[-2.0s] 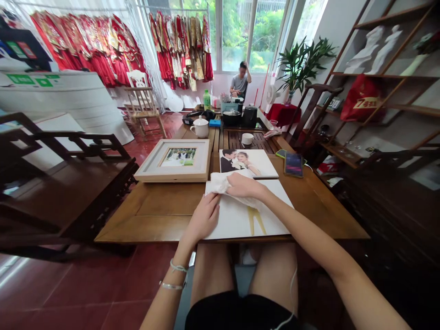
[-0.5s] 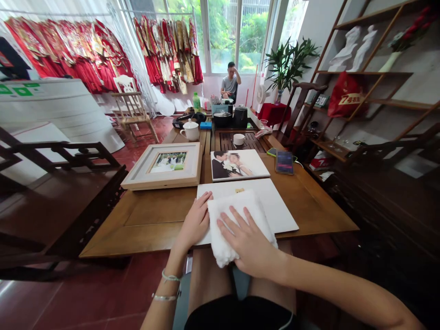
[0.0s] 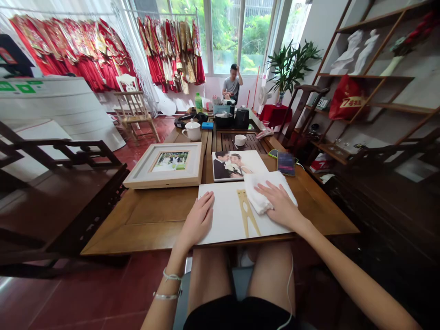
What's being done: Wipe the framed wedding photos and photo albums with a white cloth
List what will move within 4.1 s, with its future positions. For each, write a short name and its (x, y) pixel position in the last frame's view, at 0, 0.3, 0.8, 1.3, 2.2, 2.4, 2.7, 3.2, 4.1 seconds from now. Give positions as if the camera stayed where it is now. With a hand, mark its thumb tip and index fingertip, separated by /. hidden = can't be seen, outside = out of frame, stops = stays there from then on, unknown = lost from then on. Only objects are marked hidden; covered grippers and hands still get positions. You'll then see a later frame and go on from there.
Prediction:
white cloth: (268, 192) (278, 216) (264, 185) (273, 207) (271, 208) (266, 192) (281, 219) (261, 187) (247, 191)
right hand: (271, 210)/(255, 190) (289, 238)/(263, 218) (270, 201)/(253, 184) (276, 226)/(257, 201) (262, 230)/(254, 201) (254, 209)/(251, 188) (272, 244)/(258, 215) (251, 198)/(248, 182) (236, 197)/(233, 184)

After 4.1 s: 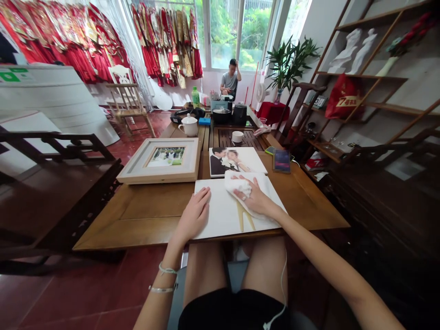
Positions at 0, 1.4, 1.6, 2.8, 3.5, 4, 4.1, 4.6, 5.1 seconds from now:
white cloth: (243, 187) (232, 215) (234, 219) hidden (262, 204) (240, 194) (238, 211) (235, 189) (236, 208)
right hand: (232, 192)/(229, 180) (207, 238)/(212, 208) (204, 240)/(213, 208) unknown

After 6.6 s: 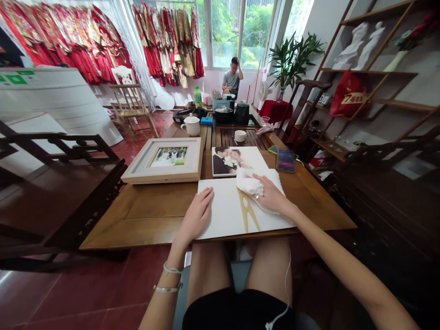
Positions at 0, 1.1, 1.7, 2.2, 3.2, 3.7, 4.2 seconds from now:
white cloth: (257, 183) (281, 217) (266, 181) (264, 184) (260, 189) (267, 208) (264, 185)
right hand: (252, 195)/(246, 178) (291, 241)/(266, 213) (264, 193)/(255, 180) unknown

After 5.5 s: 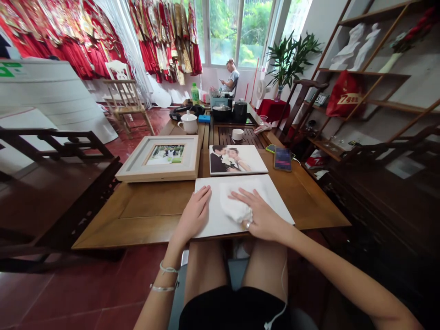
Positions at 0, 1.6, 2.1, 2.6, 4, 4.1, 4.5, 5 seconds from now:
white cloth: (243, 201) hidden hidden (259, 187) (264, 191) (270, 205) (261, 190) (262, 211)

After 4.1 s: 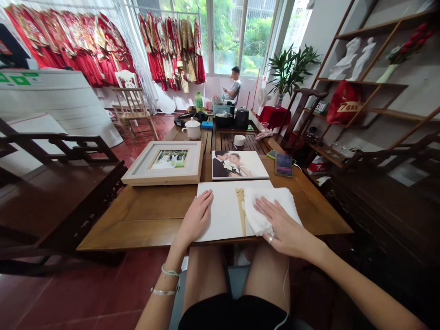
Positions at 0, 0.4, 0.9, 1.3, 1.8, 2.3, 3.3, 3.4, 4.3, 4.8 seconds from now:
white cloth: (271, 210) (262, 195) (263, 215) (254, 187) (257, 211) (246, 208) (236, 238) (236, 212) (258, 211) (273, 211)
right hand: (265, 230)/(251, 204) (257, 212)/(248, 192) (262, 235)/(247, 214) (249, 193)/(242, 182) (254, 218)/(243, 200) (239, 233)/(224, 206) (214, 272)/(208, 226) (222, 235)/(216, 207) unknown

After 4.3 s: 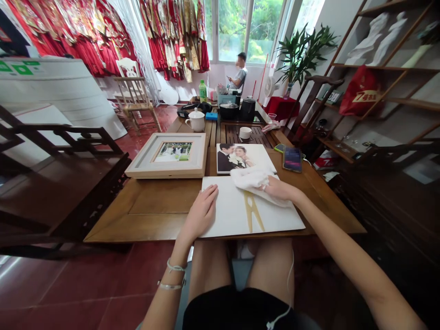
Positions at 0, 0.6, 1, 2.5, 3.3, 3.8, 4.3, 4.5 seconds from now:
white cloth: (266, 209) (283, 209) (275, 187) (273, 190) (268, 192) (265, 228) (254, 182) (252, 197)

